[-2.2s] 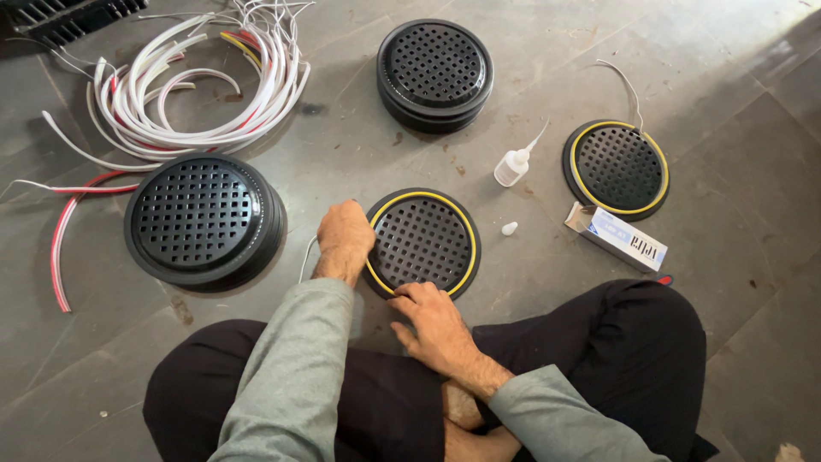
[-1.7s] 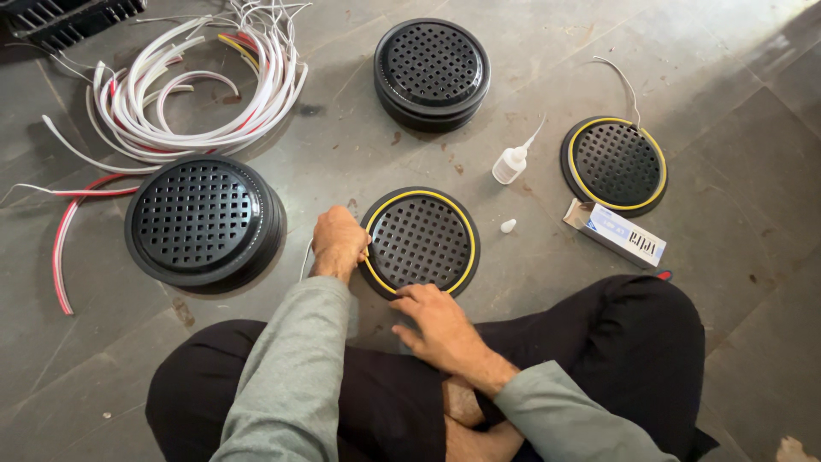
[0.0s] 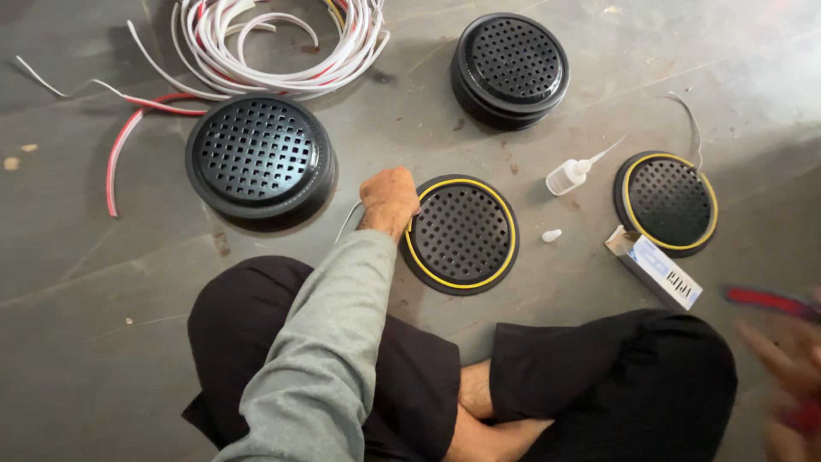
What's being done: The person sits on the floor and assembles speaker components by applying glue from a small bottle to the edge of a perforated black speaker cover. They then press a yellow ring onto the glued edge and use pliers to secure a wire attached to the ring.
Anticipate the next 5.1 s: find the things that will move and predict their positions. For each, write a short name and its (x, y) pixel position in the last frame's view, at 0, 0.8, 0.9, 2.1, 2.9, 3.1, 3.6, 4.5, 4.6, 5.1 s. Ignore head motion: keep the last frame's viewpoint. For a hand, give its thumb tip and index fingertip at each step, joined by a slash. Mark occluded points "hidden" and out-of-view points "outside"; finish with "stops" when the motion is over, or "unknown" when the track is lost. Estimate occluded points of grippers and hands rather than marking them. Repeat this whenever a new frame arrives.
red and blue handled pliers: (789, 321) (471, 237) (467, 236) (459, 228) (472, 229) (472, 228) (470, 228) (466, 223) (465, 221) (467, 234)
yellow ring strip with white wire: (460, 234) (473, 237) stops
left hand: (415, 207)/(406, 193) (416, 191)/(417, 190) (415, 190)/(416, 190) (420, 192)/(418, 187) (441, 209)/(424, 218) (444, 211)/(422, 219) (446, 211)/(424, 218) (444, 214)/(428, 220) stops
right hand: (783, 332)/outside (461, 236)/(468, 246) (457, 234)/(465, 243) (453, 238)/(461, 238) (453, 235)/(463, 246) (452, 235)/(468, 245) (452, 232)/(469, 242) (450, 233)/(472, 235) (442, 232)/(464, 227) (439, 235)/(462, 245)

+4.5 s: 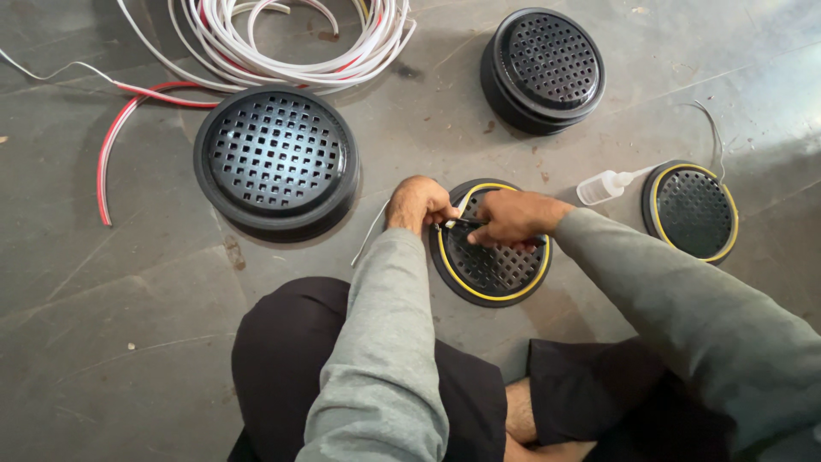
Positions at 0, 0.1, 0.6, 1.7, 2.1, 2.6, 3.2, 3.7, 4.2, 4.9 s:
red and blue handled pliers: (493, 230) (492, 227) (494, 240) (492, 248) (490, 244) (487, 253) (487, 252) (485, 247) (485, 244) (553, 283)
left hand: (463, 217)/(446, 222) (463, 218)/(446, 223) (463, 215)/(449, 218) (465, 217)/(454, 220) (440, 208)/(434, 225) (433, 218)/(433, 230) (436, 223)/(434, 231) (434, 225)/(430, 232) (434, 225)/(430, 231) (372, 202)/(365, 202)
right hand: (478, 240)/(499, 242) (469, 239)/(490, 234) (465, 242)/(489, 252) (463, 244)/(477, 257) (460, 237)/(475, 250) (453, 242)/(468, 251) (452, 241)/(470, 256) (456, 253)/(470, 254) (449, 249)/(469, 250) (539, 301)/(546, 277)

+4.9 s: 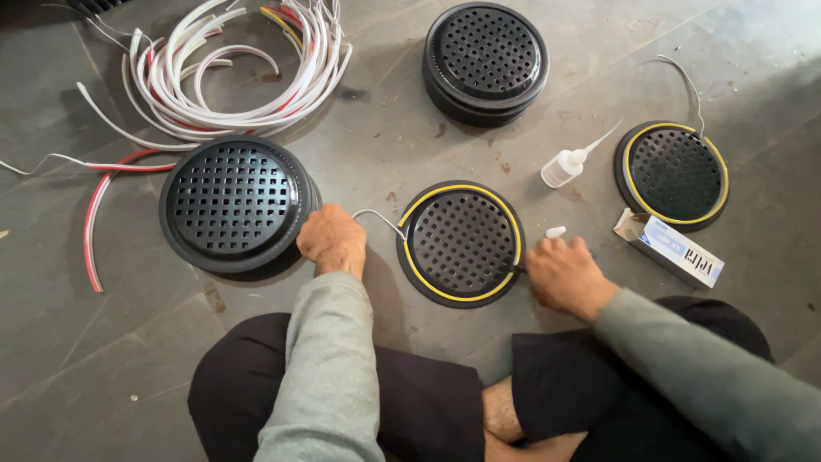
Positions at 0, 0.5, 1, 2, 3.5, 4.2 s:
red and blue handled pliers: (539, 271) (551, 280) (560, 288) (599, 287) (580, 290) (580, 290)
small glue bottle with long nozzle: (563, 167) (563, 167) (563, 167) (563, 167) (494, 162) (521, 170)
left hand: (346, 222)/(341, 222) (404, 211)/(401, 206) (401, 209)/(406, 208) (401, 214)/(405, 211) stops
right hand: (533, 291)/(536, 265) (528, 311)/(540, 277) (562, 294)/(568, 276) (582, 266)/(602, 256) (490, 180)/(495, 146) (518, 186)/(516, 161)

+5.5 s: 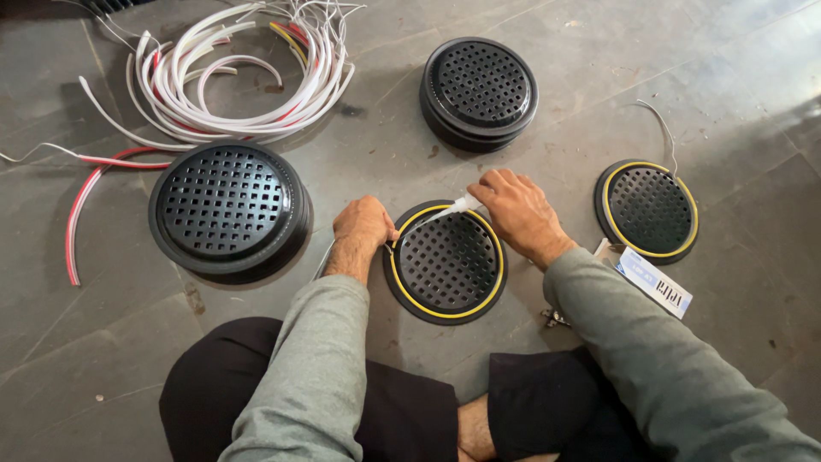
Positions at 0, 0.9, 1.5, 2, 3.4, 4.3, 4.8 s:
small glue bottle with long nozzle: (475, 200) (470, 197) (482, 188) (523, 192) (579, 197) stops
left hand: (393, 236)/(392, 232) (394, 235)/(392, 232) (395, 235)/(391, 230) (393, 235)/(390, 231) (405, 219)/(400, 216) (411, 216)/(408, 218) (412, 220)/(402, 218)
right hand: (488, 207)/(471, 190) (487, 200)/(469, 182) (504, 192)/(486, 175) (534, 204)/(526, 182) (555, 215)/(561, 206) (481, 229)/(480, 222) (491, 232)/(483, 224)

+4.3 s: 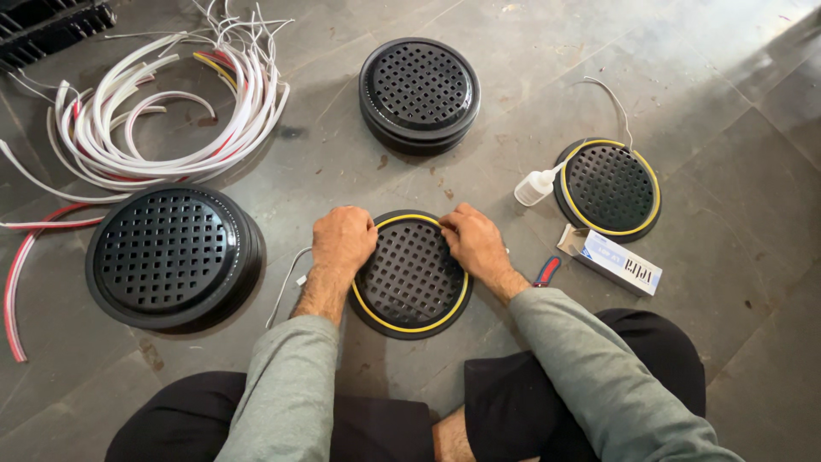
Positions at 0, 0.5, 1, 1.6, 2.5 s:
left hand: (371, 229)/(369, 230) (374, 232)/(364, 231) (356, 235)/(346, 231) (361, 288)/(359, 272) (242, 245)/(236, 232)
right hand: (444, 232)/(443, 224) (455, 232)/(447, 225) (475, 279)/(463, 264) (457, 340)/(446, 308) (409, 351)/(387, 314)

